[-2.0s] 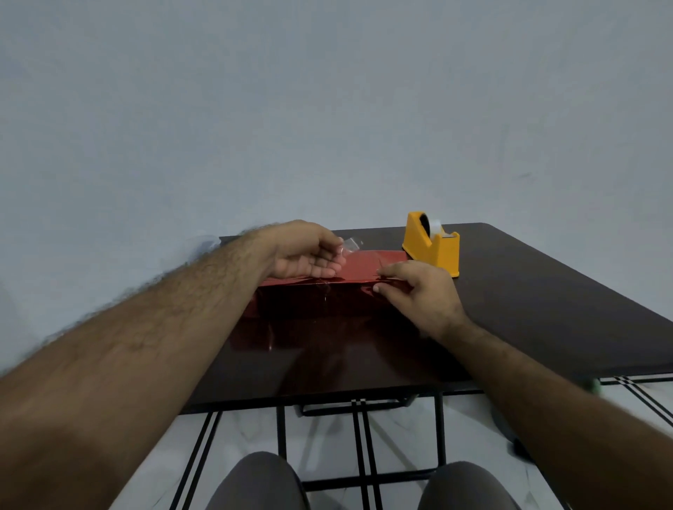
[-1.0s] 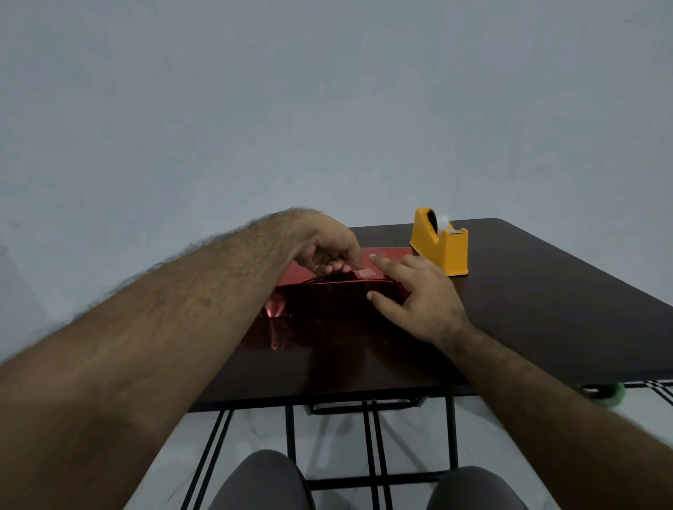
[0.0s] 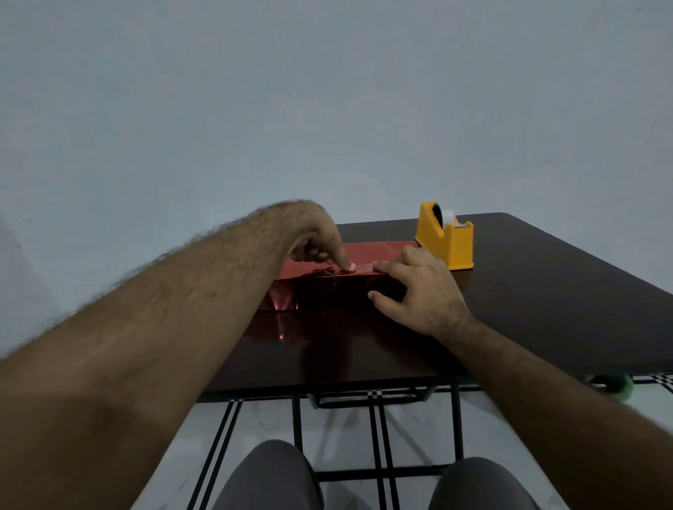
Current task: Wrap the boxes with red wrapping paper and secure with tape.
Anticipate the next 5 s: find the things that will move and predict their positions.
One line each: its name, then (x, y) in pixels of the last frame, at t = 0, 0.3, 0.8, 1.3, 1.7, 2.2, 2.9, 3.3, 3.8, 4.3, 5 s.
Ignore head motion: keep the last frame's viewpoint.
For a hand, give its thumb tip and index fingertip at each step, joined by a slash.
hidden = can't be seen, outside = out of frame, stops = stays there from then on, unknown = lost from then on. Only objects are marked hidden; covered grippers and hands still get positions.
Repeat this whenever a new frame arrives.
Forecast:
box wrapped in red foil paper: (336, 280) (335, 279) (322, 255) (322, 255) (322, 255) (322, 255) (322, 255) (322, 255) (322, 255) (322, 255) (313, 278)
piece of clear tape: hidden hidden hidden hidden hidden (460, 209) (464, 232) (463, 229) (398, 204) (322, 220) (288, 247)
left hand: (347, 271)/(327, 257) (354, 269)/(336, 257) (388, 230)/(375, 233) (462, 236)/(437, 227) (462, 238)/(438, 232) (463, 239)/(437, 230) (461, 240)/(440, 233) (453, 232)/(436, 227) (387, 207)/(388, 208) (301, 219)/(304, 223) (273, 248)/(279, 251)
right hand: (372, 292)/(378, 264) (371, 291)/(379, 264) (418, 215)/(433, 235) (457, 221)/(473, 221) (457, 219)/(467, 222) (470, 213)/(476, 208) (463, 241)/(477, 240) (465, 232)/(473, 233) (402, 202)/(405, 206) (318, 217)/(342, 216) (310, 282)/(306, 246)

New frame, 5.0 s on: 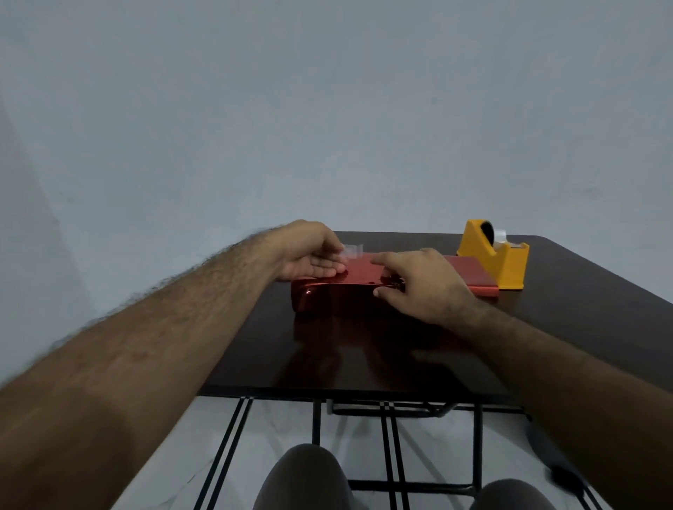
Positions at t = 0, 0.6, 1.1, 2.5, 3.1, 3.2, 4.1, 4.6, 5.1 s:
piece of clear tape: (352, 251) (349, 262) (347, 272) (342, 278) hidden hidden hidden hidden hidden
left hand: (337, 251)/(341, 255) (342, 263)/(345, 261) (341, 263)/(344, 264) (327, 266)/(302, 260) (364, 278)/(361, 242) (360, 316)/(373, 255) (349, 289)/(347, 274) (352, 298)/(334, 279) (352, 317)/(359, 251)
right hand: (375, 288)/(372, 252) (373, 284)/(353, 242) (374, 284)/(354, 262) (372, 288)/(365, 257) (377, 305)/(390, 259) (380, 309)/(388, 264) (383, 291)/(381, 277) (384, 288)/(379, 276) (386, 278)/(383, 269)

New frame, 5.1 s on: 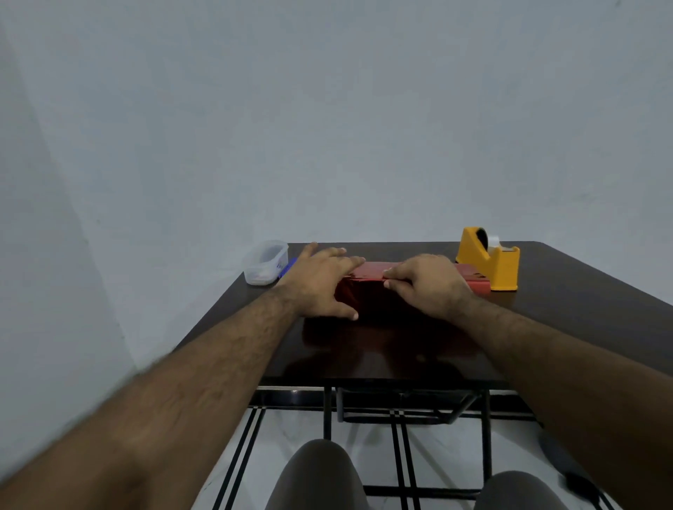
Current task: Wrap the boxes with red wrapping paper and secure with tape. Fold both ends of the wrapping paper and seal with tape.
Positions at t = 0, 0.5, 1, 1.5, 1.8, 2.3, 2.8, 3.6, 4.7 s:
box wrapped in red foil paper: (389, 288) (398, 241) (388, 233) (384, 244) (382, 244) (383, 244) (386, 239) (390, 229) (388, 237)
left hand: (356, 316)/(361, 257) (362, 237)/(390, 187) (375, 217)/(350, 179) (376, 183)/(358, 158) (343, 150)/(343, 162) (351, 188)/(352, 191) (368, 193)/(354, 174) (374, 223)/(360, 146) (372, 187)/(370, 190)
right hand: (385, 280)/(383, 272) (393, 256)/(403, 215) (397, 220)/(399, 213) (411, 138)/(391, 156) (429, 167)/(425, 172) (401, 177)/(398, 191) (392, 176)/(400, 178) (387, 163)/(388, 157) (396, 189)/(395, 188)

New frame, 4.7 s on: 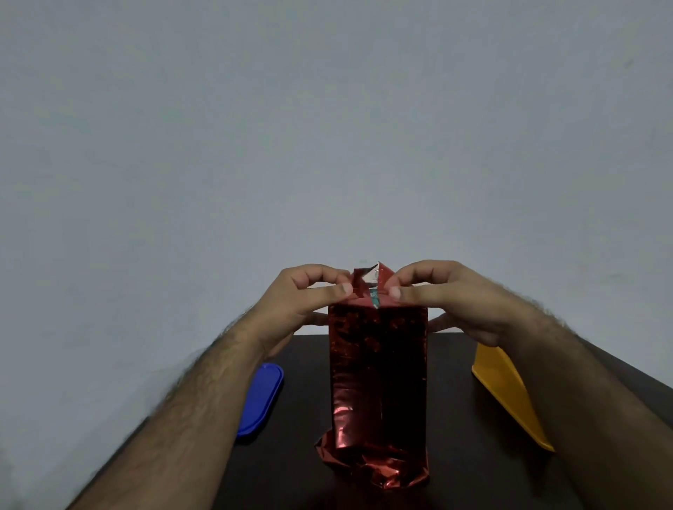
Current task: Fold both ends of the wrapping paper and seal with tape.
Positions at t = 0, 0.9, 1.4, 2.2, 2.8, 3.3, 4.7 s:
left hand: (351, 291)/(348, 291) (365, 294)/(368, 274) (362, 298)/(366, 288) (361, 298)/(370, 277) (360, 298)/(365, 291) (365, 304)/(376, 287) (371, 304)/(377, 290)
right hand: (389, 301)/(387, 291) (378, 314)/(361, 295) (401, 260)/(381, 250) (381, 281)/(375, 291) (369, 296)/(371, 292) (445, 249)/(433, 248) (439, 264)/(441, 280)

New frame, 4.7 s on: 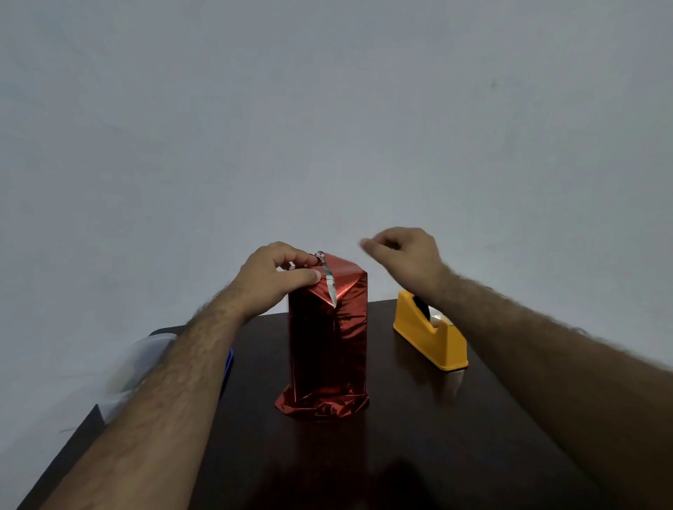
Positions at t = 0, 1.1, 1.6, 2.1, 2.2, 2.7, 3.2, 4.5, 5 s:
piece of clear tape: hidden hidden hidden hidden hidden hidden hidden (455, 324) (447, 307)
right hand: (366, 239)/(368, 251) (357, 255)/(321, 260) (337, 253)/(330, 260) (346, 247)/(336, 244) (342, 241)/(322, 231) (348, 213)/(339, 232) (456, 316)/(465, 324) (456, 337)/(463, 334) (451, 307)/(448, 317)

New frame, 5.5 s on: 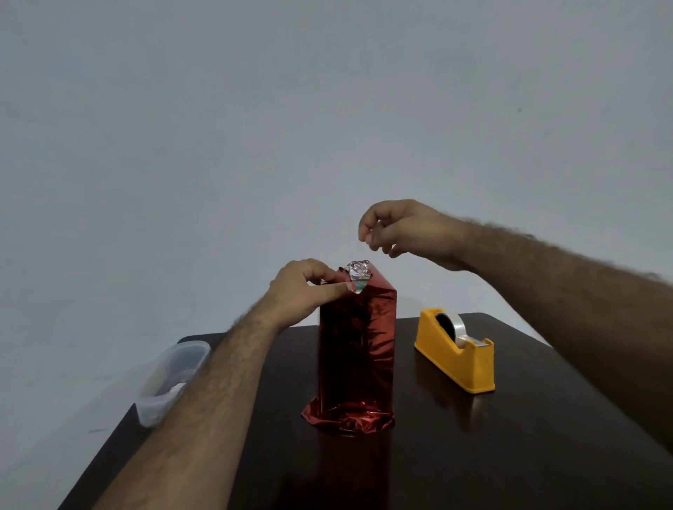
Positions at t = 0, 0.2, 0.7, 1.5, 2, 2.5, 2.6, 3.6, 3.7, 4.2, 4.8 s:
piece of clear tape: (368, 240) (348, 260) (355, 273) hidden hidden hidden hidden hidden hidden hidden hidden
left hand: (357, 283)/(350, 281) (355, 284)/(349, 278) (354, 283)/(330, 256) (353, 286)/(328, 254) (355, 287)/(327, 251) (363, 286)/(334, 252) (363, 287)/(333, 251) (335, 271)/(332, 271) (339, 276)/(331, 277) (328, 268)/(329, 274) (348, 304)/(348, 307)
right hand: (376, 244)/(365, 241) (351, 253)/(345, 256) (350, 274)/(345, 218) (350, 289)/(329, 247) unknown

